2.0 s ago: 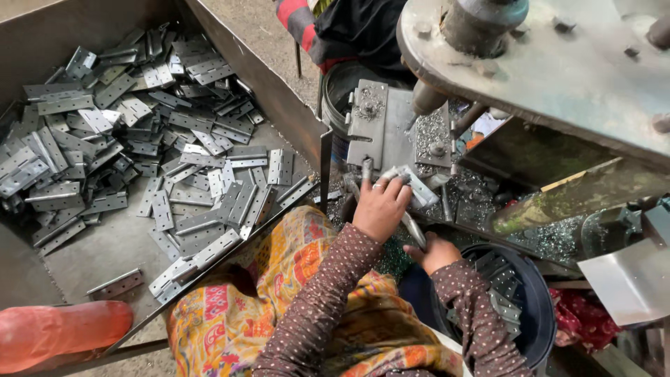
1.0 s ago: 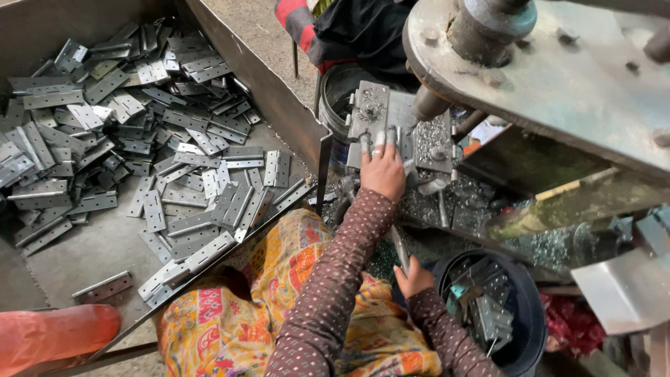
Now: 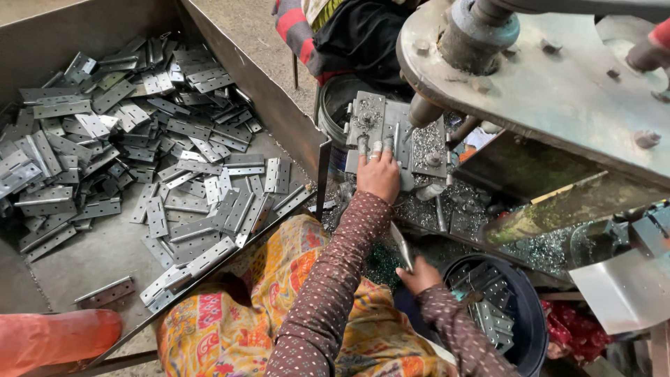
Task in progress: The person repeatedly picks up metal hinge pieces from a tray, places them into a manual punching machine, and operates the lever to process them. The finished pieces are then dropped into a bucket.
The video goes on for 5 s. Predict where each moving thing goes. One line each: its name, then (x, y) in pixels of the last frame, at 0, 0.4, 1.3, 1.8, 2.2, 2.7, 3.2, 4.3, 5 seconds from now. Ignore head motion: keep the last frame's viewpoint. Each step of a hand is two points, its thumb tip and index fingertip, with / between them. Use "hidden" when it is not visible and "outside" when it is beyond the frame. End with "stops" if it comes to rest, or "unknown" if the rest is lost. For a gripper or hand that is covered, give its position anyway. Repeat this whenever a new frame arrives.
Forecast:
metal press lever handle: (403, 247) (399, 251) (392, 243) (404, 233) (413, 233) (411, 241) (402, 252) (405, 244) (396, 252)
steel hinge with holes: (398, 138) (408, 126) (390, 116) (390, 116) (390, 116) (390, 116) (390, 116) hidden hidden
steel hinge with holes: hidden hidden hidden (234, 209) (326, 128) (394, 162) (396, 153) (399, 131) (399, 118)
left hand: (392, 167)/(389, 162) (398, 163)/(393, 162) (365, 174)/(367, 155) (250, 214)/(248, 214) (332, 160)/(328, 151) (406, 193)/(393, 179) (394, 177)/(390, 171) (396, 155)/(392, 150) (393, 144)/(389, 143)
right hand: (395, 267)/(411, 263) (396, 260)/(415, 250) (384, 262)/(394, 264) (400, 254)/(417, 254) (408, 253)/(427, 252) (400, 259)/(420, 255) (400, 262)/(417, 258) (396, 268)/(414, 265) (398, 263)/(413, 256)

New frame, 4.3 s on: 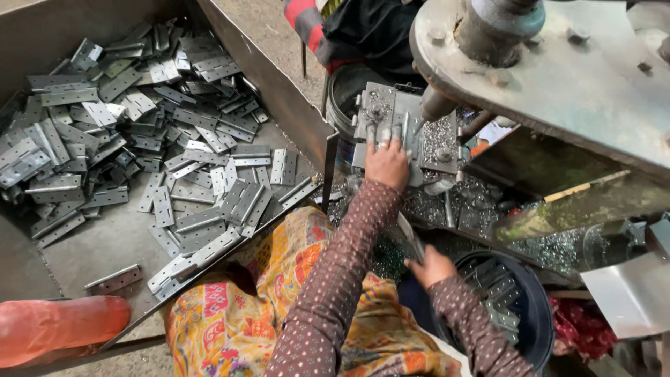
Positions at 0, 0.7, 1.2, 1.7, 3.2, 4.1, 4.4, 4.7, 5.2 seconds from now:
metal press lever handle: (410, 239) (402, 247) (412, 232) (408, 235) (396, 251) (403, 242) (414, 224) stops
steel hinge with holes: hidden hidden (416, 188) (396, 154) (399, 138) (404, 108) stops
steel hinge with holes: (255, 212) (255, 212) (255, 212) (255, 212) (255, 212) (255, 212) (254, 197) (252, 184) (378, 149)
left hand: (403, 150)/(399, 145) (400, 138)/(396, 138) (401, 205)/(402, 193) (401, 175)/(395, 149) (396, 163)/(391, 156) (394, 161)/(392, 158) (267, 192)/(260, 181) (252, 194)/(250, 192) (376, 182)/(377, 158)
right hand: (401, 263)/(419, 260) (403, 259)/(419, 252) (405, 252)/(424, 248) (402, 254)/(421, 251) (398, 257)/(416, 248) (398, 262)/(415, 256) (410, 253)/(429, 254) stops

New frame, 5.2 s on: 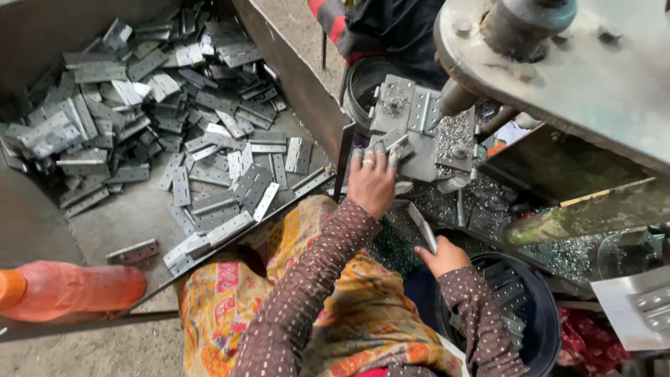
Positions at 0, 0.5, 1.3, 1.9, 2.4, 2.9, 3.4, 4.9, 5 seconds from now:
metal press lever handle: (423, 227) (421, 232) (415, 241) (413, 240) (420, 236) (415, 233) (415, 238) (407, 237) (411, 232)
steel hinge with holes: (393, 145) (419, 150) (424, 131) (422, 110) hidden hidden hidden hidden hidden
steel hinge with holes: hidden hidden hidden hidden (421, 177) (400, 148) (413, 142) (424, 132) (423, 137)
left hand: (389, 177)/(391, 155) (418, 172)/(407, 159) (417, 158)/(412, 153) (416, 144)/(413, 140) (410, 191)/(408, 177) (412, 174)/(410, 160) (414, 162)/(405, 148) (407, 171)/(405, 167) (414, 165)/(413, 155)
right hand: (415, 250)/(436, 251) (410, 254)/(431, 252) (408, 263)/(426, 261) (410, 263)/(425, 259) (412, 254)/(433, 251) (410, 257)/(429, 254) (409, 257)/(426, 255) (402, 254)/(415, 251) (411, 259)/(426, 256)

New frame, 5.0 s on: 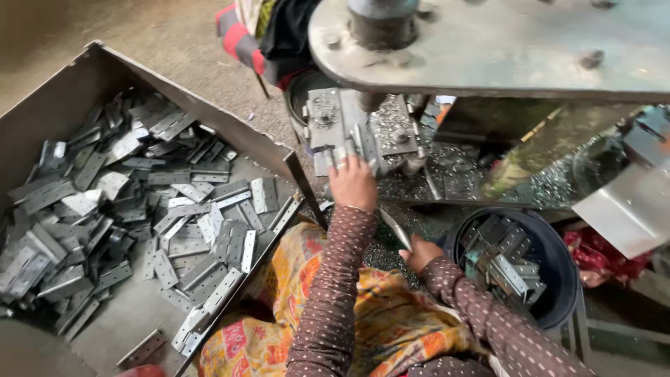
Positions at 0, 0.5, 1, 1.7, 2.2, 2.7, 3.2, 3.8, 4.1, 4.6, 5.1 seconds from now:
metal press lever handle: (396, 229) (403, 229) (404, 227) (401, 238) (409, 226) (403, 227) (400, 222) (405, 243) (406, 229) (403, 229) (402, 239)
steel hinge with holes: (361, 143) (364, 139) (363, 127) (352, 118) (343, 120) (343, 120) (343, 120) (343, 120) (343, 120) (343, 120) hidden
steel hinge with holes: (230, 241) (230, 241) (230, 241) (230, 241) (234, 233) (239, 224) (351, 161) (364, 150) (364, 150) (361, 135) (356, 125)
left hand: (364, 173)/(360, 163) (366, 167)/(362, 156) (366, 155)/(361, 151) (363, 145)/(361, 145) (243, 216)/(220, 202) (248, 231)/(243, 216) (342, 188)/(327, 165) (365, 178)/(358, 169) (362, 176)/(354, 161) (361, 156)/(354, 147) (359, 156)/(355, 154)

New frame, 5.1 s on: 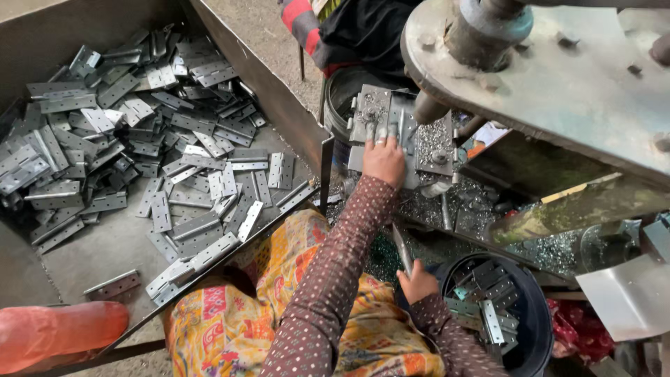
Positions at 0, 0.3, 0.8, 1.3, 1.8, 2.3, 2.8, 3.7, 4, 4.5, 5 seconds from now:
metal press lever handle: (402, 248) (411, 234) (408, 236) (412, 240) (415, 242) (408, 252) (413, 239) (411, 241) (404, 248) (410, 239) (416, 238)
steel hinge with holes: hidden hidden (401, 144) (401, 147) (413, 168) (409, 154) (408, 138) (410, 134) (407, 127) (408, 113) (408, 113)
steel hinge with holes: (249, 220) (249, 220) (249, 220) (249, 220) (249, 220) (249, 220) (249, 220) (249, 220) (249, 220) (249, 220) (242, 196)
left hand: (400, 155)/(395, 152) (398, 153)/(396, 151) (399, 177)/(396, 172) (414, 170)/(413, 165) (416, 188)/(397, 171) (400, 173)/(397, 160) (401, 164)/(399, 153) (404, 154)/(400, 150) (398, 166)/(396, 160) (389, 167)/(388, 159) (241, 205)/(239, 197)

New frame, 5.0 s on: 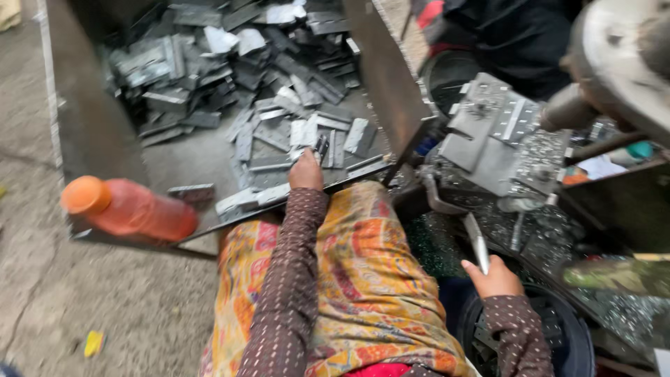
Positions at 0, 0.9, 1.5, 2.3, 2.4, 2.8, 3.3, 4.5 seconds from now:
metal press lever handle: (476, 242) (456, 254) (461, 252) (455, 251) (460, 251) (458, 249) (465, 245) (468, 244)
steel hinge with holes: (317, 152) (507, 148) (512, 151) (512, 138) (512, 142) (515, 126) (521, 120) hidden
left hand: (312, 160)/(311, 152) (489, 169)/(488, 155) (490, 169)/(490, 156) (488, 166)/(485, 159) (489, 164)/(486, 159) (487, 161)/(483, 156) (489, 156)/(486, 156) (496, 184)/(498, 164)
right hand: (463, 261)/(485, 266) (456, 266)/(472, 267) (445, 270)/(464, 271) (450, 268)/(468, 267) (445, 270)/(463, 271) (446, 270)/(465, 270) (446, 273)/(463, 270) (458, 267)/(478, 270)

